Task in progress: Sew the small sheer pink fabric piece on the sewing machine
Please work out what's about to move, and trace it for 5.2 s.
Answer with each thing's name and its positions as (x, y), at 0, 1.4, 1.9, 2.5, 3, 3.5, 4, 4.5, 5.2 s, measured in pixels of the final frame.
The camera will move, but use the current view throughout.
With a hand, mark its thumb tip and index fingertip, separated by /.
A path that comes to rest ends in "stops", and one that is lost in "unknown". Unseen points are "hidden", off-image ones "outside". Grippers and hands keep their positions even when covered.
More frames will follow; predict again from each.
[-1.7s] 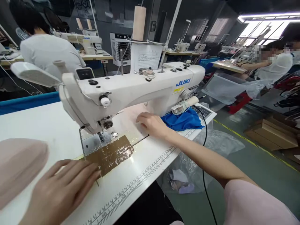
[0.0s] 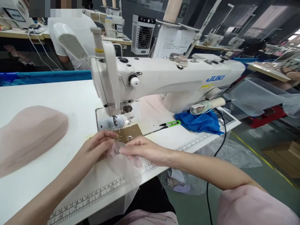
small sheer pink fabric piece: (123, 172) (120, 156) (120, 154) (121, 155) (123, 162) (127, 152) (129, 141) (126, 139) (126, 139)
left hand: (113, 141)/(115, 138) (111, 139)/(113, 140) (110, 140)/(114, 141) (111, 141)/(111, 145) (114, 146)/(116, 146) (113, 141)/(112, 131) (118, 143)/(123, 135) (119, 138)/(120, 129) (119, 137)/(121, 128)
right hand: (117, 153)/(133, 161) (117, 137)/(115, 137) (118, 138)/(117, 139) (117, 140)/(115, 140) (122, 143)/(124, 150) (120, 131)/(120, 136) (122, 125)/(122, 128) stops

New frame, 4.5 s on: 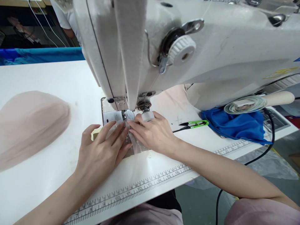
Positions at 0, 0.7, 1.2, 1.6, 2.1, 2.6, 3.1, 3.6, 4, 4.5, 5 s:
small sheer pink fabric piece: (136, 141) (137, 140) (136, 140) (136, 140) (133, 143) (132, 141) (133, 127) (129, 139) (125, 135) (128, 131) (126, 125)
left hand: (128, 139)/(130, 128) (127, 139)/(131, 126) (125, 137)/(129, 124) (125, 145)/(125, 131) (114, 148)/(123, 155) (127, 147)/(128, 140) (127, 130)/(121, 139) (126, 151)/(131, 145) (126, 152)/(132, 143) (122, 141)/(131, 133) (121, 136)/(128, 127)
right hand: (132, 127)/(132, 124) (133, 125)/(132, 123) (133, 124)/(131, 121) (137, 127)/(134, 125) (146, 141)/(142, 143) (146, 137)/(145, 145) (142, 122)/(133, 123) (143, 140)/(144, 147) (141, 140)/(141, 148) (139, 131)/(135, 136) (135, 128)/(131, 130)

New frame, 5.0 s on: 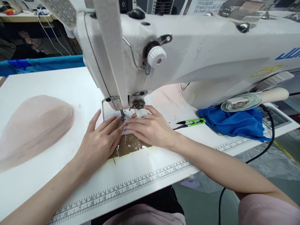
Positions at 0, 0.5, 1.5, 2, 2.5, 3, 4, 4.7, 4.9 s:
small sheer pink fabric piece: (124, 124) (125, 126) (125, 128) (125, 128) (124, 127) (123, 123) (123, 120) (122, 134) (126, 134)
left hand: (120, 134)/(126, 126) (123, 129)/(126, 131) (120, 139)/(128, 129) (119, 139)/(128, 130) (117, 137)/(125, 128) (117, 133)/(125, 125) (119, 130)/(123, 120) (115, 131)/(121, 125) (118, 131)/(126, 124)
right hand: (133, 126)/(129, 128) (129, 126)/(130, 128) (134, 129)/(133, 135) (134, 128)/(129, 130) (134, 127)/(128, 130) (133, 125)/(128, 126) (133, 121)/(128, 121) (135, 127)/(128, 129) (136, 126)/(129, 126)

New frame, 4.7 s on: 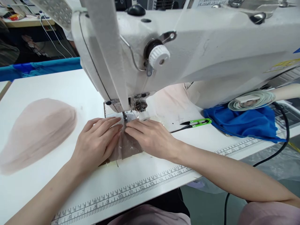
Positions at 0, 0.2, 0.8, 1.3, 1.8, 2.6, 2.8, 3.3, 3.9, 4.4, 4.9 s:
small sheer pink fabric piece: (124, 136) (128, 136) (132, 136) (133, 136) (131, 136) (127, 134) (127, 134) (128, 132) (127, 130) (126, 126) (125, 121)
left hand: (117, 134)/(123, 128) (120, 134)/(128, 126) (128, 141)/(129, 127) (129, 142)/(129, 127) (132, 149)/(129, 128) (123, 144)/(130, 129) (122, 143)/(131, 129) (121, 140)/(129, 128) (120, 142)/(131, 131) (119, 142)/(129, 132) (124, 139)/(126, 126)
right hand: (137, 129)/(130, 131) (139, 128)/(132, 128) (132, 127)/(130, 123) (133, 127)/(130, 122) (133, 129)/(130, 125) (135, 136)/(134, 140) (135, 137)/(135, 140) (136, 134)/(134, 138) (135, 133)/(131, 133) (134, 133)/(130, 132) (136, 126)/(130, 126)

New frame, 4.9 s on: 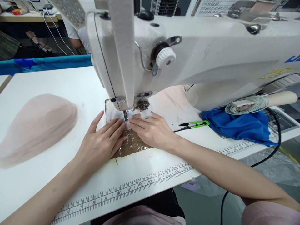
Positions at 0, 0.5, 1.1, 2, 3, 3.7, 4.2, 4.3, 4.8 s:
small sheer pink fabric piece: (126, 119) (125, 117) (122, 115) (107, 129) (118, 175) (125, 166) (125, 164) (123, 163) (127, 159)
left hand: (124, 136)/(127, 124) (124, 138)/(124, 125) (124, 131)/(123, 117) (111, 137)/(119, 128) (129, 164)/(127, 148) (128, 152)/(121, 158) (124, 150)/(123, 154) (122, 147)/(124, 149) (119, 143)/(124, 141)
right hand: (137, 125)/(130, 125) (137, 126)/(130, 127) (138, 122)/(130, 121) (144, 120)/(133, 120) (137, 171)/(137, 171) (133, 147)/(133, 147) (132, 131)/(125, 130) (130, 135)/(123, 131) (136, 122)/(136, 119)

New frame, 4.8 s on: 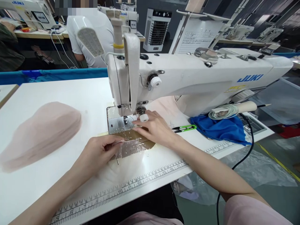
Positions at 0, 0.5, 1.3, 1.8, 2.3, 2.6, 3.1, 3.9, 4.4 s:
small sheer pink fabric piece: (129, 157) (128, 154) (124, 150) (126, 150) (127, 150) (126, 147) (125, 148) (126, 148) (127, 150)
right hand: (136, 126)/(135, 124) (132, 142)/(125, 134) (132, 146)/(130, 138) (131, 140)/(132, 137) (131, 139)/(132, 137) (132, 139)/(130, 139) (131, 140)/(129, 140) stops

